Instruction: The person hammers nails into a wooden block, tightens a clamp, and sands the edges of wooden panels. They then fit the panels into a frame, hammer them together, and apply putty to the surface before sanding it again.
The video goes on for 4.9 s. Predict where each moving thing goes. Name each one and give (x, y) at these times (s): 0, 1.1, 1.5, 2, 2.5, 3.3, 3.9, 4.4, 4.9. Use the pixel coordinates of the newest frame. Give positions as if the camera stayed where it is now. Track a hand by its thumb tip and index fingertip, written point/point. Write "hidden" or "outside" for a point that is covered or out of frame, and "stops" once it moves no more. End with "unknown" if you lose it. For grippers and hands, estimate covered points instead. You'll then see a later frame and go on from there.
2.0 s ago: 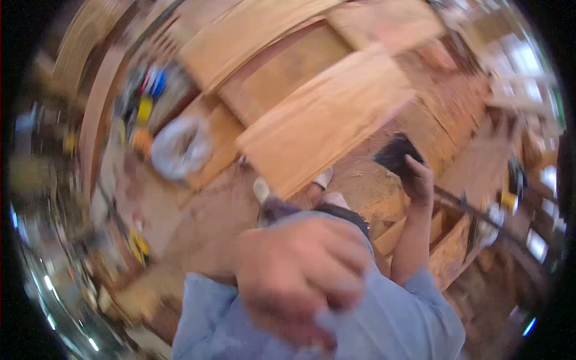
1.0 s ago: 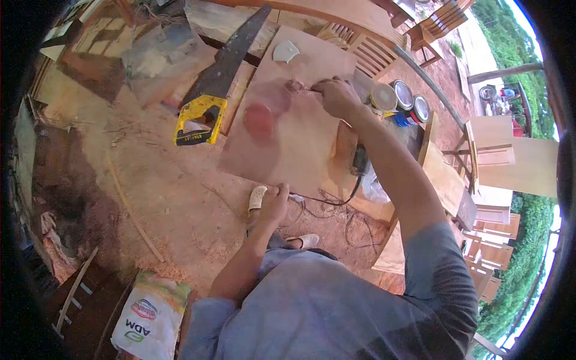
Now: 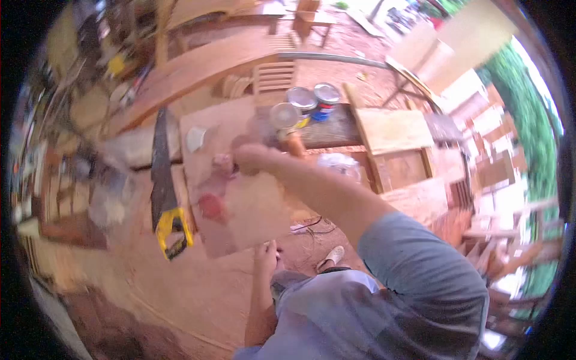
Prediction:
black putty scraper: (235, 166) (428, 222) (434, 226) (441, 216) (427, 224) (418, 232) (428, 216) (437, 219) (425, 226)
left hand: (270, 238)/(277, 246) (409, 185)/(396, 184) stops
right hand: (256, 161)/(255, 160) (417, 227)/(428, 220) (431, 231)/(434, 223) (442, 220)/(440, 220) (427, 228)/(426, 226) (415, 240)/(421, 232) (432, 218)/(430, 216) (438, 223)/(436, 222) (426, 228)/(424, 228)

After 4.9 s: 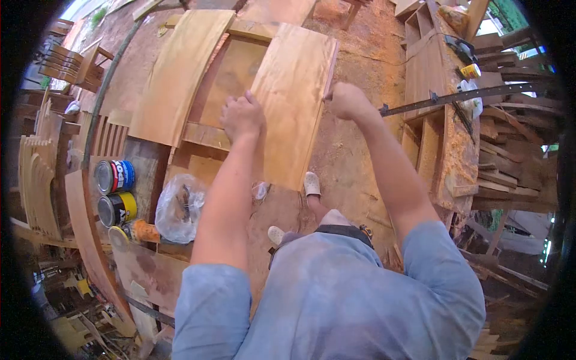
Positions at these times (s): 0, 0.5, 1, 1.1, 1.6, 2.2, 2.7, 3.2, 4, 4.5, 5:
black putty scraper: (328, 97) (326, 122) (338, 111) (339, 109) (325, 105) (337, 132) (334, 126) (334, 86) (314, 141) (360, 149) (195, 249)
left hand: (248, 94)/(241, 104) (249, 94)/(244, 105) (242, 94)/(242, 111) (241, 95)/(239, 111) (241, 93)/(241, 108) (240, 94)/(239, 107) (241, 93)/(240, 109) (240, 93)/(241, 108) (242, 93)/(241, 106) (258, 154)/(252, 153) (229, 281)/(237, 274)
right hand: (331, 101)/(331, 99) (333, 136)/(324, 117) (338, 117)/(337, 103) (338, 114)/(339, 101) (328, 120)/(328, 101) (341, 127)/(334, 122) (335, 121)/(334, 117) (339, 92)/(337, 88) (316, 156)/(315, 148) (363, 144)/(350, 130) (199, 253)/(192, 252)

